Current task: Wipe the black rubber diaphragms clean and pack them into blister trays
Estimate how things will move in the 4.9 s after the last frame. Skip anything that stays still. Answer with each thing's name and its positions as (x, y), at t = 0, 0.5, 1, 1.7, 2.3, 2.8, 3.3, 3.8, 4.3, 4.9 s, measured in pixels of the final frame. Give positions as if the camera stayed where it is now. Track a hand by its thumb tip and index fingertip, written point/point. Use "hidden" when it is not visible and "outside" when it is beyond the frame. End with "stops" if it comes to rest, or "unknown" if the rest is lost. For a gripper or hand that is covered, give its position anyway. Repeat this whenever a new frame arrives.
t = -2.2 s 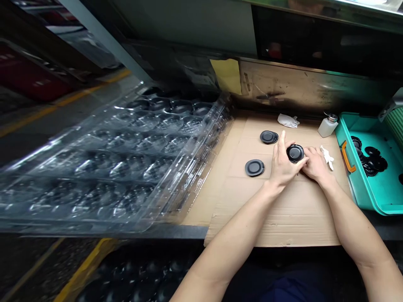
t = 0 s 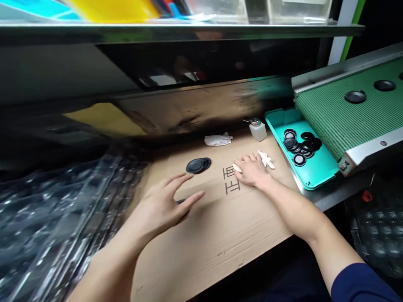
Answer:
black rubber diaphragm: hidden (292, 143) (257, 156) (214, 168) (217, 171) (217, 169) (220, 169) (209, 170) (214, 170) (223, 172)
cream half-round sponge: (237, 168) hidden hidden (225, 160) (219, 163) (219, 161) (230, 149) (240, 162) (222, 172) (224, 172)
left hand: (205, 191)/(200, 177) (309, 165)/(300, 159) (259, 162)/(251, 146) (206, 165)/(207, 160) (213, 162)/(218, 157) (211, 162)/(222, 155) (207, 162)/(219, 155) (193, 161)/(210, 156) (198, 161)/(214, 155) (211, 161)/(227, 158)

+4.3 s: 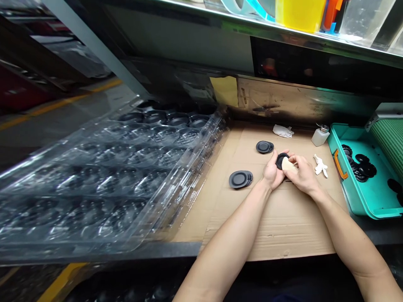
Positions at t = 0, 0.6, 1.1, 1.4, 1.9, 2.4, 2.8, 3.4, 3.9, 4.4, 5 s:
cream half-round sponge: (288, 165) (293, 167) (291, 164) (292, 158) (305, 157) (305, 161) stops
small white cloth: (321, 166) (321, 166) (321, 166) (321, 166) (321, 166) (318, 149) (326, 127) (292, 154) (286, 157) (285, 161) (288, 162)
left hand: (275, 149)/(287, 149) (282, 153)/(295, 155) (278, 152)/(292, 153) (277, 152)/(291, 151) (273, 150)/(286, 151) (275, 150)/(289, 153) (276, 149)/(290, 152) (275, 149)/(289, 151) (281, 151)/(292, 153) stops
right hand: (287, 169)/(289, 160) (291, 166)/(287, 164) (289, 163)/(291, 153) (287, 162)/(292, 155) (303, 155)/(305, 152) (321, 147)/(319, 147) (330, 128)/(326, 127) (297, 150)/(294, 149) (287, 162)/(284, 162) (284, 164)/(282, 166) (287, 163)/(286, 165)

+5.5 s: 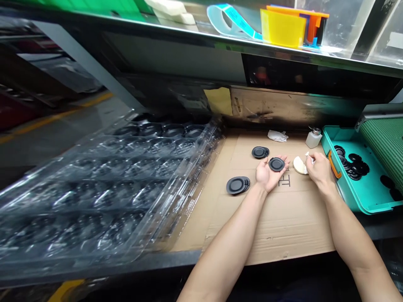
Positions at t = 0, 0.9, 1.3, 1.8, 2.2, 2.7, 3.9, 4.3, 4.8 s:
black rubber diaphragm: (276, 164) (274, 162) (281, 170) (285, 174) stops
small white cloth: (309, 155) (298, 160) (303, 158) (289, 166) (288, 166) (290, 172) (288, 167) stops
left hand: (268, 157)/(280, 155) (264, 153)/(281, 157) (276, 153)/(289, 163) (283, 157)/(290, 174) (285, 158)/(291, 174) (284, 157)/(290, 174) (283, 157)/(291, 172) (284, 159)/(292, 176) (285, 160)/(291, 177)
right hand: (309, 157)/(307, 158) (296, 164)/(300, 161) (304, 160)/(303, 161) (291, 167)/(288, 170) stops

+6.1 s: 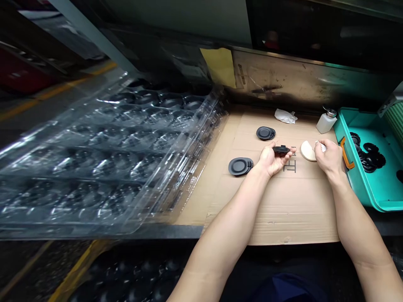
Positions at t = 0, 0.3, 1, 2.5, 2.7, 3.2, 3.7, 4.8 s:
black rubber diaphragm: (281, 150) (283, 149) (292, 150) (238, 169) (238, 169) (238, 169) (232, 165) (235, 154)
cream half-round sponge: (308, 151) (308, 151) (307, 149) (334, 156) (334, 156) (334, 156) (332, 156) (325, 156)
small white cloth: (322, 147) (327, 149) (335, 158) stops
left hand: (275, 143)/(290, 145) (275, 136)/(290, 143) (300, 145)/(284, 130) (274, 145)/(269, 127) (273, 149)/(275, 135) (276, 145)/(273, 128) (247, 179)/(247, 156) (247, 167)/(244, 144)
right hand: (318, 144)/(316, 144) (322, 146)/(324, 142) (304, 154)/(305, 147) (303, 155)/(304, 151) (303, 155)/(304, 151) (303, 155)/(305, 150) stops

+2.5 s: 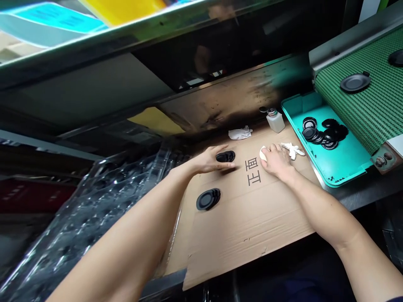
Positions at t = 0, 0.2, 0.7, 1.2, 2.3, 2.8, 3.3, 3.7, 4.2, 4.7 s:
black rubber diaphragm: (206, 200) (206, 200) (206, 200) (197, 200) (184, 192) (183, 204) (191, 195) (199, 198) (173, 212) (196, 203)
cream half-round sponge: (263, 154) (262, 153) (260, 154) (254, 156) (244, 159) (239, 160) stops
left hand: (233, 162)/(227, 146) (235, 165)/(236, 150) (233, 161)/(229, 145) (210, 208)/(209, 185) (188, 202)/(188, 179) (144, 209)/(186, 188) (185, 204)/(194, 184) (206, 202)/(201, 184) (118, 210)/(177, 192) (203, 210)/(199, 192)

